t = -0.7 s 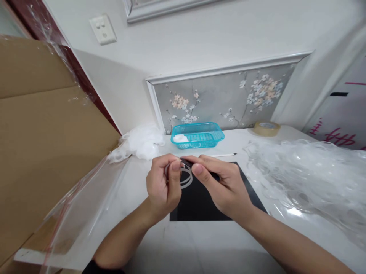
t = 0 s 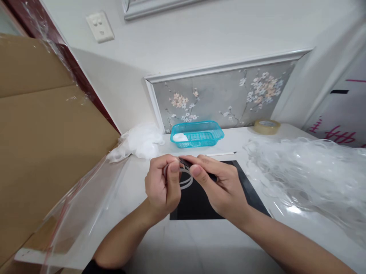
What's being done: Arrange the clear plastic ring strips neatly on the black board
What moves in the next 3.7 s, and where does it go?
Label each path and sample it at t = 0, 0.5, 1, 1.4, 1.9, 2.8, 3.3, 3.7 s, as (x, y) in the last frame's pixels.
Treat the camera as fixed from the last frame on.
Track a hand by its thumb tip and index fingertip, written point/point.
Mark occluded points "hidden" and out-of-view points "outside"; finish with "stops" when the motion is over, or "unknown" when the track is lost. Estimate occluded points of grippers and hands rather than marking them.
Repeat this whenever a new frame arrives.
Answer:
blue and black thread snips: (189, 166) (189, 167) (188, 168) (189, 169) (199, 153) (156, 174) (138, 183) (138, 183)
small clear plastic ring loops: (185, 177) (185, 177) (186, 179) (187, 181) (188, 178) (168, 176) (175, 171) (184, 170)
left hand: (175, 166)/(176, 162) (174, 166)/(176, 163) (175, 168)/(177, 165) (177, 169)/(178, 166) (178, 169)/(180, 166) (169, 149)/(171, 157) (181, 158)/(181, 166) (194, 157)/(191, 162)
right hand: (191, 169)/(176, 159) (191, 170)/(177, 158) (190, 174)/(178, 161) (190, 175)/(179, 163) (200, 158)/(188, 152) unknown

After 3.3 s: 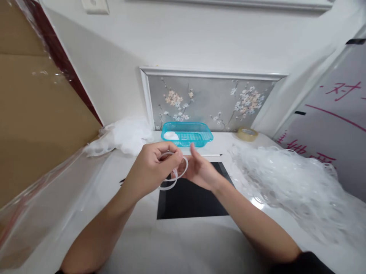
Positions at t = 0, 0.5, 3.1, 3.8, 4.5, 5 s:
clear plastic ring sheet: hidden hidden (188, 168) (209, 139) (210, 127) (198, 180)
left hand: (181, 156)/(181, 165) (192, 157)/(188, 161) unknown
right hand: (192, 148)/(173, 172) (175, 174)/(181, 173) (205, 100)/(188, 112) (260, 71)/(261, 85) (257, 117)/(258, 125) (225, 162)/(221, 163)

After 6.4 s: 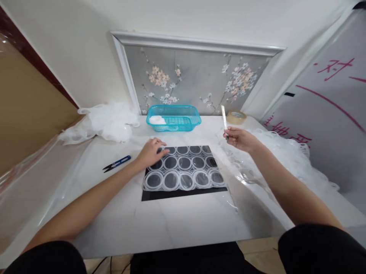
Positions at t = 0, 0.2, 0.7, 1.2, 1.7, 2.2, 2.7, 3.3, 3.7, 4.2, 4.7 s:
clear plastic ring sheet: (184, 163) (186, 163) (185, 177) (185, 164) (184, 155) (184, 160) (186, 165) stops
white pen-like pick tool: (224, 121) (231, 136) (208, 143) (215, 127) (215, 121) (205, 122) (209, 138) (169, 179) (173, 185) (172, 186) (171, 226)
left hand: (167, 151)/(166, 147) (179, 189)/(176, 183) (164, 157)/(161, 154) (148, 123)/(148, 126) (150, 116)/(149, 118) (157, 123)/(153, 128) (154, 148)/(150, 144) (160, 239)/(158, 225) (159, 235)/(157, 225) (159, 234)/(157, 226) (159, 234)/(158, 223)
right hand: (223, 133)/(227, 136) (225, 141)/(228, 141) (204, 142)/(207, 141) (213, 123)/(212, 124) (214, 120)/(212, 120) (199, 122)/(200, 126) (215, 127)/(200, 138) (154, 193)/(158, 196) (154, 200)/(161, 198) (156, 199)/(159, 202) (159, 206)/(156, 213)

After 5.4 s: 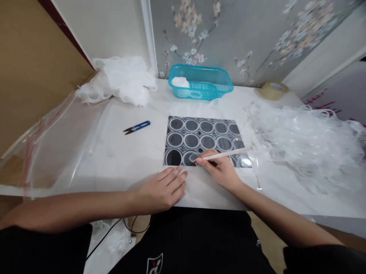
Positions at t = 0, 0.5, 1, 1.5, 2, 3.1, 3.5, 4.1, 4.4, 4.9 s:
white pen-like pick tool: (223, 155) (218, 159) (209, 195) (245, 159) (236, 160) (264, 166) (259, 169) (284, 169) (285, 167) (281, 166)
small bunch of clear plastic rings: (194, 158) (193, 160) (194, 161) (211, 156) (212, 160) (231, 160) (230, 160) (248, 155) (247, 157) (248, 158)
left hand: (184, 193)/(185, 183) (190, 194)/(190, 179) (192, 192)/(191, 182) (195, 191)/(195, 181) (205, 190)/(206, 179) (228, 201)/(225, 180) (228, 196)/(228, 178) (233, 199)/(231, 180) (245, 199)/(241, 176) (246, 197)/(242, 176)
right hand: (199, 159)/(198, 163) (195, 165)/(195, 168) (197, 174)/(191, 178) (221, 155)/(217, 157) (215, 164)/(212, 166) (236, 165)/(231, 169) (233, 168)/(227, 169) (259, 158)/(252, 157) (255, 163)/(248, 164) (253, 164)/(247, 165)

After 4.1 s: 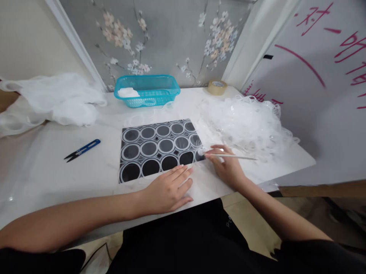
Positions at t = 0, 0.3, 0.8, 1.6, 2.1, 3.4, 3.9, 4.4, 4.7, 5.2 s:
white pen-like pick tool: (229, 156) (229, 154) (227, 154) (221, 179) (259, 127) (151, 146) (150, 148) (167, 145) (168, 145) (166, 153)
left hand: (194, 200)/(191, 180) (205, 195)/(201, 173) (206, 193)/(201, 173) (206, 193)/(202, 172) (204, 193)/(201, 174) (146, 194)/(139, 173) (145, 193)/(138, 173) (148, 195)/(142, 173) (158, 194)/(152, 170) (161, 192)/(154, 167)
right hand: (209, 152)/(206, 153) (207, 157)/(203, 160) (206, 159)/(203, 161) (208, 163)/(202, 163) (242, 122)/(237, 123) (130, 159)/(134, 163) (130, 162)/(130, 166) (150, 147)/(150, 150) (148, 155)/(149, 160) (149, 160)/(145, 164)

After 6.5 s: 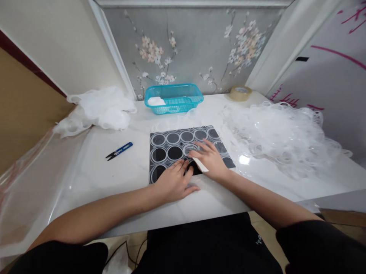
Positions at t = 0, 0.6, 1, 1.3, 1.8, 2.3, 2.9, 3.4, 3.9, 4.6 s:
white pen-like pick tool: (199, 163) (226, 145) (224, 146) (215, 166) (243, 142) (250, 149) (232, 144) (225, 160) (208, 164) (180, 172)
small bunch of clear plastic rings: (190, 150) (205, 148) (205, 146) (206, 148) (218, 144) (224, 144) (219, 143) (220, 143) hidden hidden
left hand: (200, 190)/(192, 167) (215, 185)/(206, 162) (213, 184)/(205, 162) (215, 182)/(205, 160) (219, 183)/(212, 159) (224, 180)/(219, 156) (222, 183)/(218, 156) (223, 182)/(217, 155) (207, 174)/(206, 150) (156, 219)/(159, 206)
right hand: (198, 148)/(193, 149) (208, 148)/(206, 152) (207, 149)/(205, 153) (207, 158)/(201, 159) (227, 142)/(223, 146) (229, 142)/(224, 143) (222, 145)/(218, 148) (221, 153)/(215, 153) unknown

